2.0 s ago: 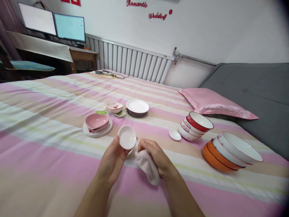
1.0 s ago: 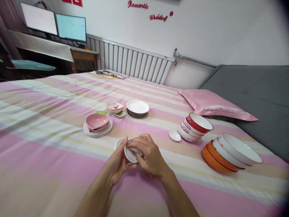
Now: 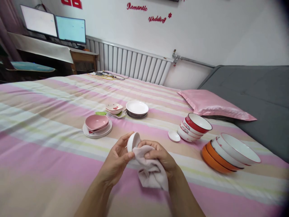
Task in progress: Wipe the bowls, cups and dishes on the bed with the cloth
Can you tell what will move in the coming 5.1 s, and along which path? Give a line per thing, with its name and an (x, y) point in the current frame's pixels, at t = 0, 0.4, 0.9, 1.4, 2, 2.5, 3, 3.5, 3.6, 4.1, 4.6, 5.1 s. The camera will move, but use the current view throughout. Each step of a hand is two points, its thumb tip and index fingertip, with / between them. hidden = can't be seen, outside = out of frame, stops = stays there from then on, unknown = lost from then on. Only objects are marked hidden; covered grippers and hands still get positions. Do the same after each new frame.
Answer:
small white dish: (134, 143) (133, 143) (136, 148) (136, 149) (134, 149) (128, 140) (129, 145) (124, 141) (120, 140) (133, 145) (133, 141) (132, 147)
pale pink cloth: (150, 168) (146, 164) (144, 168) (145, 174) (144, 169) (150, 166) (142, 174) (132, 152) (128, 152) (142, 164) (141, 166) (138, 154)
left hand: (135, 150)/(133, 133) (137, 151)/(132, 132) (136, 151)/(138, 138) (132, 146)/(136, 140) (130, 142)/(135, 142) (135, 146)/(126, 131) (134, 152)/(128, 133) (127, 149)/(114, 129) (123, 148)/(109, 129) (135, 151)/(133, 134) (138, 145)/(138, 139) (135, 153)/(139, 146)
right hand: (145, 157)/(139, 148) (142, 142)/(142, 136) (140, 153)/(139, 147) (148, 164)/(140, 168) (141, 154)/(130, 146) (151, 147)/(144, 141) (137, 147)/(129, 136) (132, 152)/(121, 143) (129, 155)/(117, 146) (138, 145)/(135, 132) (141, 143)/(143, 139) (134, 150)/(130, 146)

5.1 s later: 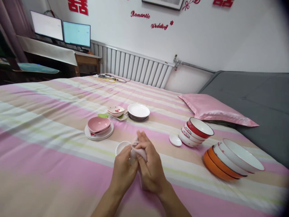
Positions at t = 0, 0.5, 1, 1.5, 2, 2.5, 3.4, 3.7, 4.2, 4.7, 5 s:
small white dish: (135, 151) (139, 154) (138, 155) (138, 156) (126, 140) (134, 147) (132, 144) (129, 141) (129, 140) (136, 138) (140, 142)
pale pink cloth: (141, 158) (147, 177) (145, 183) (148, 179) (133, 153) (141, 169) (142, 173) (136, 152) (135, 149) (133, 149) (142, 151)
left hand: (138, 157)/(141, 150) (146, 160)/(143, 161) (146, 162)/(145, 162) (147, 164)/(143, 164) (130, 143)/(130, 138) (132, 144)/(136, 141) (134, 147)/(134, 142) (123, 141)/(130, 134) (123, 141)/(130, 131) (136, 152)/(144, 144) (145, 161)/(153, 159)
right hand: (138, 154)/(134, 150) (144, 147)/(139, 142) (138, 157)/(128, 152) (143, 151)/(133, 147) (131, 155)/(137, 134) (140, 150)/(140, 133) (140, 153)/(136, 138) (135, 155)/(134, 136) (136, 154)/(135, 135) (135, 155)/(132, 140) (144, 154)/(140, 138)

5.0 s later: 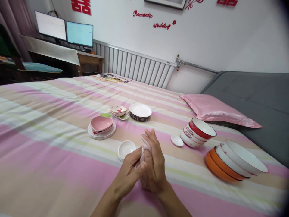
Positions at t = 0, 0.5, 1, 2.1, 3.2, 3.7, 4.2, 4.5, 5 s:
small white dish: (142, 141) (149, 148) (125, 139) (137, 146) (132, 139) (132, 137) (142, 143) (142, 145) (131, 139)
pale pink cloth: (145, 151) (151, 174) (138, 176) (150, 176) (143, 173) (141, 176) (146, 177) (147, 176) (143, 173)
left hand: (148, 160)/(155, 158) (149, 168)/(159, 154) (125, 142)/(125, 132) (141, 150)/(140, 141) (126, 140)/(131, 132) (120, 140)/(133, 132) (136, 146)/(147, 139) (137, 149)/(148, 143) (125, 141)/(128, 129)
right hand: (147, 153)/(143, 137) (158, 140)/(149, 133) (137, 153)/(135, 135) (151, 145)/(144, 140) (144, 148)/(140, 135) (141, 152)/(132, 144) (148, 149)/(141, 140) (151, 149)/(145, 137) (147, 147)/(142, 136)

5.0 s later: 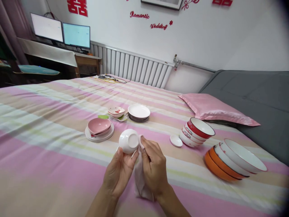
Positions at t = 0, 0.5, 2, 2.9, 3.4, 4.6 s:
small white dish: (129, 141) (129, 142) (139, 148) (140, 153) (142, 155) (141, 159)
pale pink cloth: (141, 177) (139, 182) (144, 187) (145, 181) (146, 182) (152, 184)
left hand: (122, 144)/(125, 131) (122, 143)/(130, 133) (144, 161)/(142, 146) (137, 159)/(142, 140) (140, 165)/(145, 140) (145, 167)/(149, 149)
right hand: (144, 149)/(139, 138) (140, 155)/(131, 143) (145, 144)/(140, 144) (146, 146)/(145, 145) (145, 149)/(141, 147) (147, 158)/(136, 158)

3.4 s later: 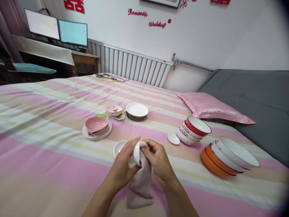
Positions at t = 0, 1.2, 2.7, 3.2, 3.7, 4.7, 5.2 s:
small white dish: (137, 153) (136, 157) (176, 135) stops
small white dish: (120, 149) (120, 149) (120, 149) (122, 149) (120, 149) (140, 140) (141, 143)
pale pink cloth: (141, 179) (147, 180) (159, 166) (162, 167) (159, 166) (162, 159) (155, 158)
left hand: (136, 163)/(141, 138) (141, 164)/(145, 147) unknown
right hand: (141, 146)/(137, 145) (143, 155)/(132, 156) (178, 140)/(179, 140) (179, 139)/(177, 144) (153, 137)/(152, 145) (157, 134)/(156, 139) (150, 141)/(148, 137)

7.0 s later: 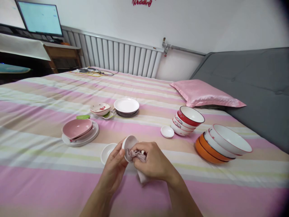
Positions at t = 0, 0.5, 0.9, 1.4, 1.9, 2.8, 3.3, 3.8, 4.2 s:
small white dish: (130, 148) (129, 147) (132, 150) (126, 146) (123, 146) (130, 146) (126, 145) (123, 144) (129, 145)
pale pink cloth: (140, 164) (147, 163) (144, 171) (149, 165) (131, 153) (139, 166) (135, 186) (130, 169) (135, 172)
left hand: (125, 147)/(130, 141) (120, 144)/(127, 138) (129, 148)/(134, 142) (119, 144)/(126, 138) (130, 155)/(115, 136) (136, 156)/(135, 148) (135, 162)/(135, 169) (131, 153)/(129, 150) (131, 153)/(127, 139)
right hand: (138, 159)/(131, 161) (144, 143)/(140, 139) (135, 149)/(129, 149) (149, 145)/(144, 146) (128, 152)/(119, 147) (144, 134)/(140, 133) (123, 151)/(115, 149) (135, 139)/(129, 136) (132, 142)/(130, 141)

